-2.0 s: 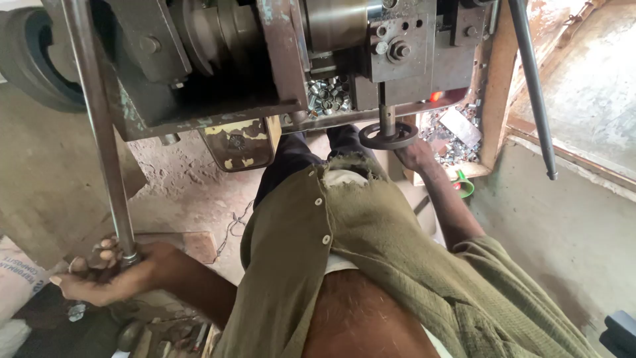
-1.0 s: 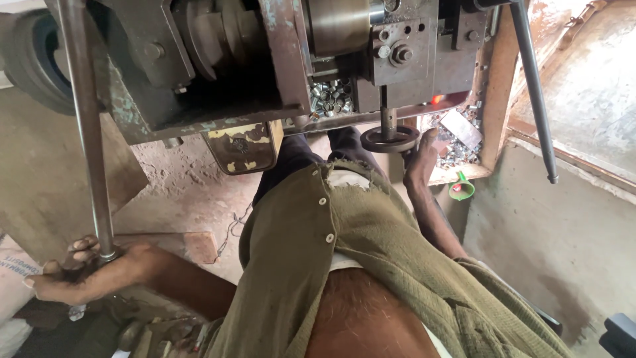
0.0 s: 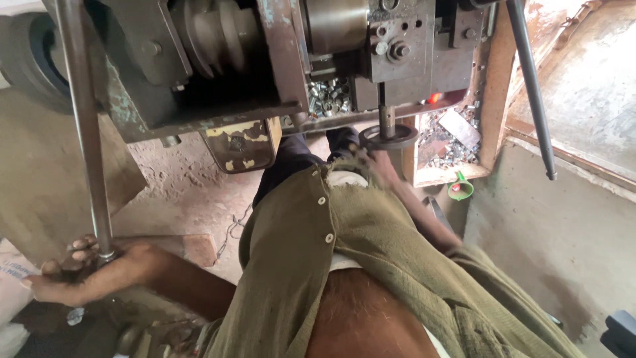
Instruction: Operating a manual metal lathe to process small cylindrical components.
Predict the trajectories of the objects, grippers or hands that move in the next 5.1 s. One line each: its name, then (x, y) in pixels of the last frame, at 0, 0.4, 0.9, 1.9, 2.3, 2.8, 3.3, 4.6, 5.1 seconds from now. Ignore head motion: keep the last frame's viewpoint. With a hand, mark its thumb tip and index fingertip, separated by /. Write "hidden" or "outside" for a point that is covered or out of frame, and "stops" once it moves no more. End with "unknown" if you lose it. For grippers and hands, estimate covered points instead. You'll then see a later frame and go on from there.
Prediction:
long steel lever: (88, 127) (88, 129) (88, 129) (86, 131) (84, 131) (86, 128) (101, 129) (86, 132) (89, 132)
left hand: (75, 281)/(30, 278) (102, 272)/(37, 281) (118, 261)/(36, 280) (117, 268)/(33, 279) (52, 299)/(37, 264) (125, 254)/(33, 274) (99, 249)/(68, 280) (39, 289)/(46, 265) (137, 252)/(41, 281)
right hand: (359, 152)/(365, 136) (371, 161)/(364, 158) (367, 156)/(362, 137) (439, 131)/(406, 133) (440, 129)/(403, 135) (384, 139)/(379, 143) (386, 141)/(378, 136) (437, 129)/(403, 133) (411, 134)/(389, 150)

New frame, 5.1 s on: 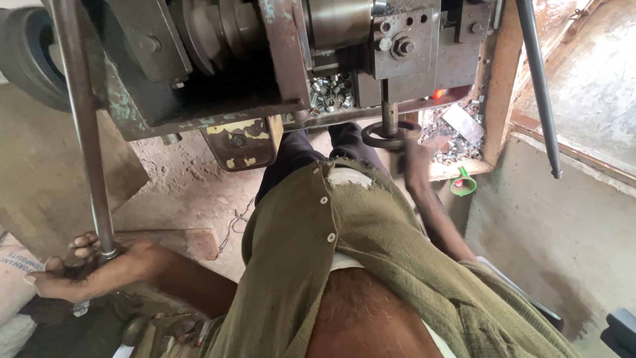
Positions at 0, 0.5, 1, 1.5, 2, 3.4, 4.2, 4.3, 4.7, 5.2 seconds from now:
long steel lever: (86, 125) (90, 126) (79, 122) (82, 124) (82, 126) (101, 127) (83, 128) stops
left hand: (137, 247)/(40, 276) (100, 269)/(38, 274) (121, 251)/(29, 272) (49, 291)/(26, 265) (60, 289)/(26, 267) (113, 241)/(66, 273) (51, 291)/(38, 257) (78, 268)/(37, 267) (76, 264)/(40, 267) (113, 271)/(40, 270)
right hand: (414, 129)/(391, 145) (388, 156)/(378, 157) (371, 150)/(367, 140) (396, 143)/(387, 156) (441, 127)/(404, 128) (387, 140)/(378, 134) (420, 133)/(400, 135) (434, 129)/(405, 126) (439, 126)/(403, 127) (431, 126)/(403, 129)

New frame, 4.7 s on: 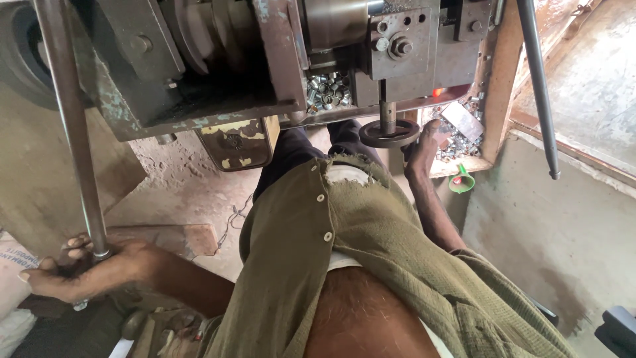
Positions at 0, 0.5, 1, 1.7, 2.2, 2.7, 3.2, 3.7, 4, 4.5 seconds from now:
left hand: (73, 263)/(37, 266) (111, 270)/(37, 269) (121, 256)/(37, 267) (64, 285)/(27, 269) (47, 288)/(32, 261) (38, 284)/(47, 257) (51, 281)/(35, 262) (105, 255)/(45, 275) (70, 264)/(30, 272) (34, 287)/(29, 256)
right hand: (440, 123)/(403, 124) (432, 123)/(404, 126) (397, 148)/(392, 154) (404, 141)/(395, 136) (438, 127)/(407, 126) (445, 123)/(409, 134) (363, 143)/(366, 132) (367, 143)/(361, 140) (367, 147)/(366, 127) (373, 150)/(371, 142)

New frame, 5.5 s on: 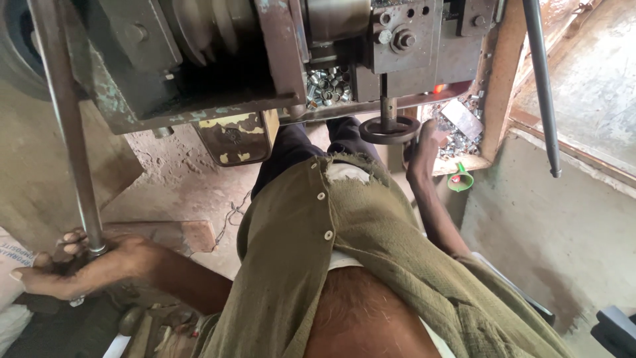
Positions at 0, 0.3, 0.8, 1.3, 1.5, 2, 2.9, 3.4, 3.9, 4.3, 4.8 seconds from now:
long steel lever: (71, 120) (70, 122) (82, 122) (65, 119) (64, 119) (65, 122) (63, 122) (75, 124) (61, 120) stops
left hand: (30, 285)/(35, 250) (51, 285)/(14, 267) (96, 253)/(50, 272) (20, 279)/(38, 256) (21, 283)/(26, 258) (20, 280)/(46, 258) (119, 251)/(20, 271) (47, 288)/(46, 257) (39, 283)/(21, 256) (19, 280)/(40, 252) (21, 285)/(35, 254)
right hand: (436, 123)/(403, 135) (367, 134)/(368, 125) (384, 131)/(375, 130) (395, 132)/(396, 121) (366, 152)/(363, 140) (439, 124)/(402, 126) (386, 135)/(382, 134) (378, 136)/(371, 131) (383, 135)/(382, 132) (429, 125)/(400, 124) (435, 122)/(398, 124)

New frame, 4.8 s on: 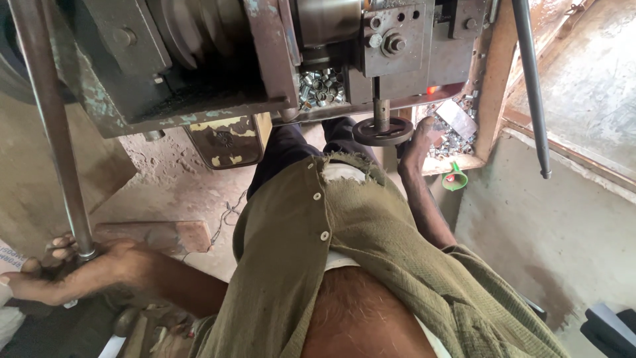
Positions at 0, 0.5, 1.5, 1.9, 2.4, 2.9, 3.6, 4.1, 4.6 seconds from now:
left hand: (19, 287)/(33, 255) (18, 288)/(24, 254) (15, 278)/(37, 255) (17, 282)/(38, 257) (16, 279)/(47, 259) (25, 284)/(30, 249) (15, 279)/(39, 256) stops
right hand: (434, 121)/(398, 124) (379, 131)/(376, 131) (377, 135)/(377, 122) (428, 123)/(398, 121) (436, 122)/(401, 123) (359, 133)/(359, 127) (367, 138)/(361, 130) (371, 147)/(369, 144) (435, 121)/(399, 123)

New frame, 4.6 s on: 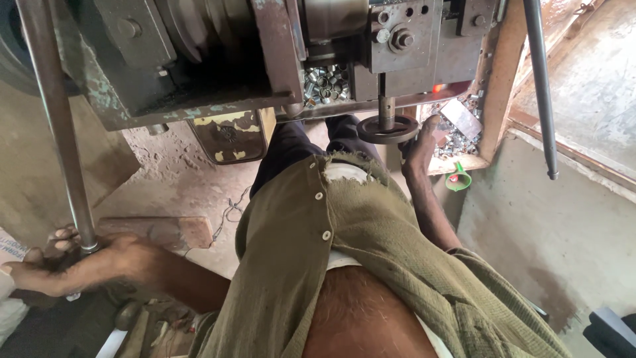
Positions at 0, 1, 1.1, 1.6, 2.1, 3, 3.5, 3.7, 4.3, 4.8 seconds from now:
long steel lever: (60, 117) (64, 112) (64, 112) (65, 115) (61, 116) (61, 118) (59, 118) (73, 120) (59, 118) (61, 122)
left hand: (17, 273)/(36, 250) (17, 271)/(42, 247) (42, 280)/(19, 257) (13, 272)/(35, 245) (15, 275)/(38, 255) (18, 278)/(34, 248) (122, 251)/(20, 266) (103, 248)/(33, 269) (22, 278)/(33, 246) (28, 276)/(39, 246)
right hand: (438, 119)/(402, 121) (386, 151)/(376, 161) (367, 139)/(360, 135) (390, 147)/(386, 134) (422, 125)/(398, 127) (394, 129)/(379, 137) (368, 152)/(366, 139) (381, 131)/(376, 125) (363, 141)/(366, 131) (439, 121)/(401, 124)

